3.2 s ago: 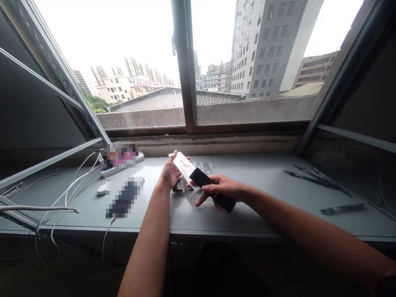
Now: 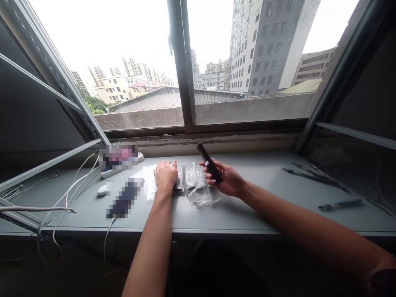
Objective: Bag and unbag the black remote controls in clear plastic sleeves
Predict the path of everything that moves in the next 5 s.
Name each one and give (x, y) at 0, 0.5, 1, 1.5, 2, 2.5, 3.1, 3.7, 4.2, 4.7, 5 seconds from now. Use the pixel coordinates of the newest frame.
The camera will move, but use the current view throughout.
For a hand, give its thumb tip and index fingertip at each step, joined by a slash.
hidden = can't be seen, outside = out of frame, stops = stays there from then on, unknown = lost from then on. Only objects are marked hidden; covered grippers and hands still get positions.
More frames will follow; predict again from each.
black remote control: (209, 163) (217, 165) (228, 170) stops
black remote control: hidden (210, 176) (210, 176) (210, 176) (210, 176) (210, 176) (210, 176) (204, 171) (198, 175) (201, 180) (203, 181)
clear plastic sleeve: hidden (213, 183) (213, 183) (213, 183) (213, 183) (213, 183) (211, 179) (204, 173) (202, 177) (206, 186) (208, 186)
right hand: (211, 162)/(204, 162) (209, 167)/(207, 162) (223, 165)/(224, 157) (223, 163)/(225, 158) (214, 186)/(205, 177) (213, 191)/(205, 183) (215, 182)/(207, 176) (210, 186)/(201, 178) (208, 172)/(201, 169) (202, 185)/(201, 193) (202, 185)/(202, 190)

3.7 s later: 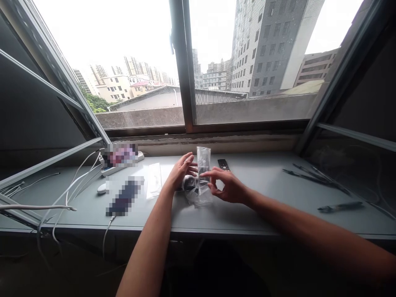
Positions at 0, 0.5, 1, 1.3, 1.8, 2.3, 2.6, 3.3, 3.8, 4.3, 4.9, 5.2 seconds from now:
black remote control: (204, 171) (198, 175) (200, 180) (203, 181) (204, 181) (206, 183) (206, 184) (206, 183) (206, 180) (206, 181) (208, 181) (210, 178)
clear plastic sleeve: (204, 173) (201, 177) (205, 186) (207, 186) (206, 183) (204, 181) (203, 180) (199, 175) (196, 167) (191, 164) (189, 162) (191, 158)
left hand: (194, 157)/(193, 154) (191, 157)/(189, 153) (190, 158)/(194, 158) (192, 159)/(196, 159) (192, 157)/(202, 163) (192, 156)/(200, 165) (194, 157)/(199, 168) (195, 159)/(196, 171) (193, 157)/(194, 168) (191, 157)/(195, 166) (193, 157)/(196, 166) (194, 159)/(198, 170)
right hand: (210, 186)/(201, 178) (208, 172)/(201, 169) (202, 185)/(200, 193) (202, 185)/(201, 189) (203, 183)/(204, 186) (202, 183)/(201, 186) (201, 183)/(202, 190) (202, 181)/(202, 189) (203, 179)/(203, 185) (203, 179)/(203, 186) (203, 179)/(205, 186) (204, 178)/(205, 183)

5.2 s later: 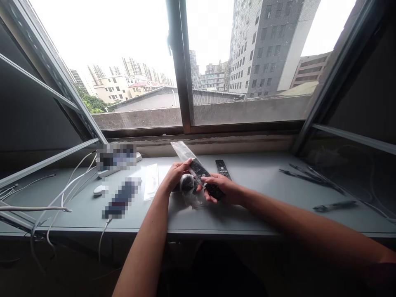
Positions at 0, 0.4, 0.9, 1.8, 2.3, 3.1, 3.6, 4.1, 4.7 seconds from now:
black remote control: (207, 179) (210, 177) (211, 176) (205, 195) (205, 193) (206, 186) (210, 178) (211, 172) (208, 168)
clear plastic sleeve: (188, 158) (169, 153) (185, 158) (181, 171) (180, 170) (159, 173) (159, 177) (160, 172) (159, 172)
left hand: (192, 160)/(196, 170) (173, 153)/(175, 152) (191, 162)/(194, 163) (173, 157)/(180, 157) (170, 154)/(179, 155) (161, 166)/(154, 161) (164, 167)/(150, 161) (168, 173)/(160, 162) (164, 172)/(161, 163)
right hand: (201, 179)/(203, 184) (204, 177)/(203, 180) (205, 178)/(196, 174) (201, 205)/(191, 203) (202, 206)/(192, 203) (202, 191)/(193, 188) (210, 166)/(195, 176) (210, 167)/(206, 166) (209, 171)/(208, 161)

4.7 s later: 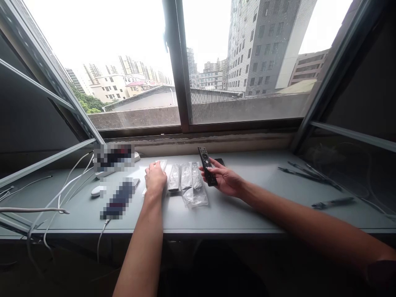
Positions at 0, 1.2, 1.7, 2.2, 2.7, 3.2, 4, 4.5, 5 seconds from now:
black remote control: (207, 167) (211, 167) (207, 170) (206, 167) (204, 168) (213, 169) (212, 174) (209, 172) (209, 169)
clear plastic sleeve: (157, 172) (150, 180) stops
left hand: (162, 171)/(159, 162) (175, 164)/(177, 158) (176, 164)/(178, 159) (176, 165)/(178, 160) (176, 165)/(178, 160) stops
right hand: (208, 170)/(206, 161) (213, 161)/(204, 167) (211, 163)/(203, 167) (205, 173)/(205, 166) (204, 176)/(203, 163) (212, 167)/(208, 161) (208, 178)/(206, 168) (204, 186)/(204, 171) (204, 192)/(196, 181)

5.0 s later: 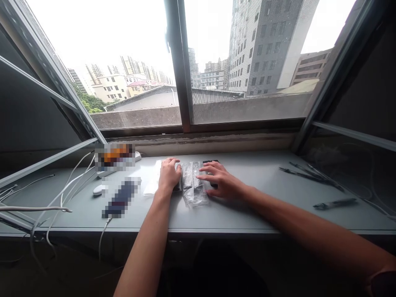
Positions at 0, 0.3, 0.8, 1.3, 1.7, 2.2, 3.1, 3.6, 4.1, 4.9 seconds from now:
black remote control: (197, 177) (197, 175) (195, 175) (187, 171) (197, 183) (199, 186) (202, 189) (200, 184) (206, 191) (207, 195)
clear plastic sleeve: (199, 183) (199, 180) (197, 179) (190, 177) (200, 190) (201, 189) (195, 175) (188, 168) (166, 158) (184, 172)
left hand: (179, 165)/(181, 162) (179, 157)/(181, 159) (184, 155)/(183, 155) (180, 156)/(177, 152) (189, 160)/(188, 161) (187, 158)/(193, 166) (186, 158)/(193, 165) (183, 156)/(189, 164) (158, 154)/(161, 153) (183, 157)/(188, 160)
right hand: (205, 192)/(197, 181) (204, 183)/(198, 186) (207, 182)/(202, 182) (203, 185)/(196, 180) (196, 185)/(194, 191) (195, 189)/(195, 198) (196, 184)/(196, 192) (197, 185)/(197, 187) (196, 185)/(197, 188) (195, 193)/(191, 197)

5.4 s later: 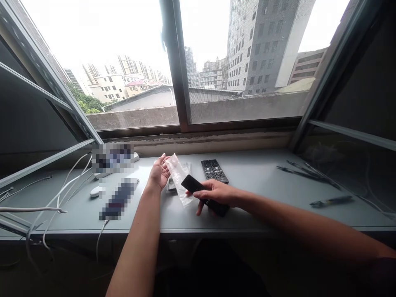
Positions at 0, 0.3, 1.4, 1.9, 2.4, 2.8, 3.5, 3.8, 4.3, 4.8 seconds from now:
black remote control: (205, 195) (206, 188) (201, 164) (196, 163) (191, 171) (193, 169) (195, 190) (194, 170) stops
clear plastic sleeve: (179, 178) (181, 172) (191, 188) stops
left hand: (167, 156)/(171, 157) (178, 163)/(173, 156) (192, 150)/(195, 152) (188, 151)/(193, 148) (176, 147)/(196, 147) (185, 152)/(196, 146) (187, 192)/(194, 186) (191, 170)/(198, 157) (192, 156)/(197, 160) (191, 156)/(187, 154)
right hand: (193, 195)/(186, 197) (194, 183)/(188, 184) (209, 161)/(199, 169) (203, 169)/(204, 171) (196, 186)/(192, 186) (197, 183)/(191, 180) (197, 195)/(191, 190) (197, 185)/(191, 182) (198, 178)/(193, 182) (197, 186)/(190, 173)

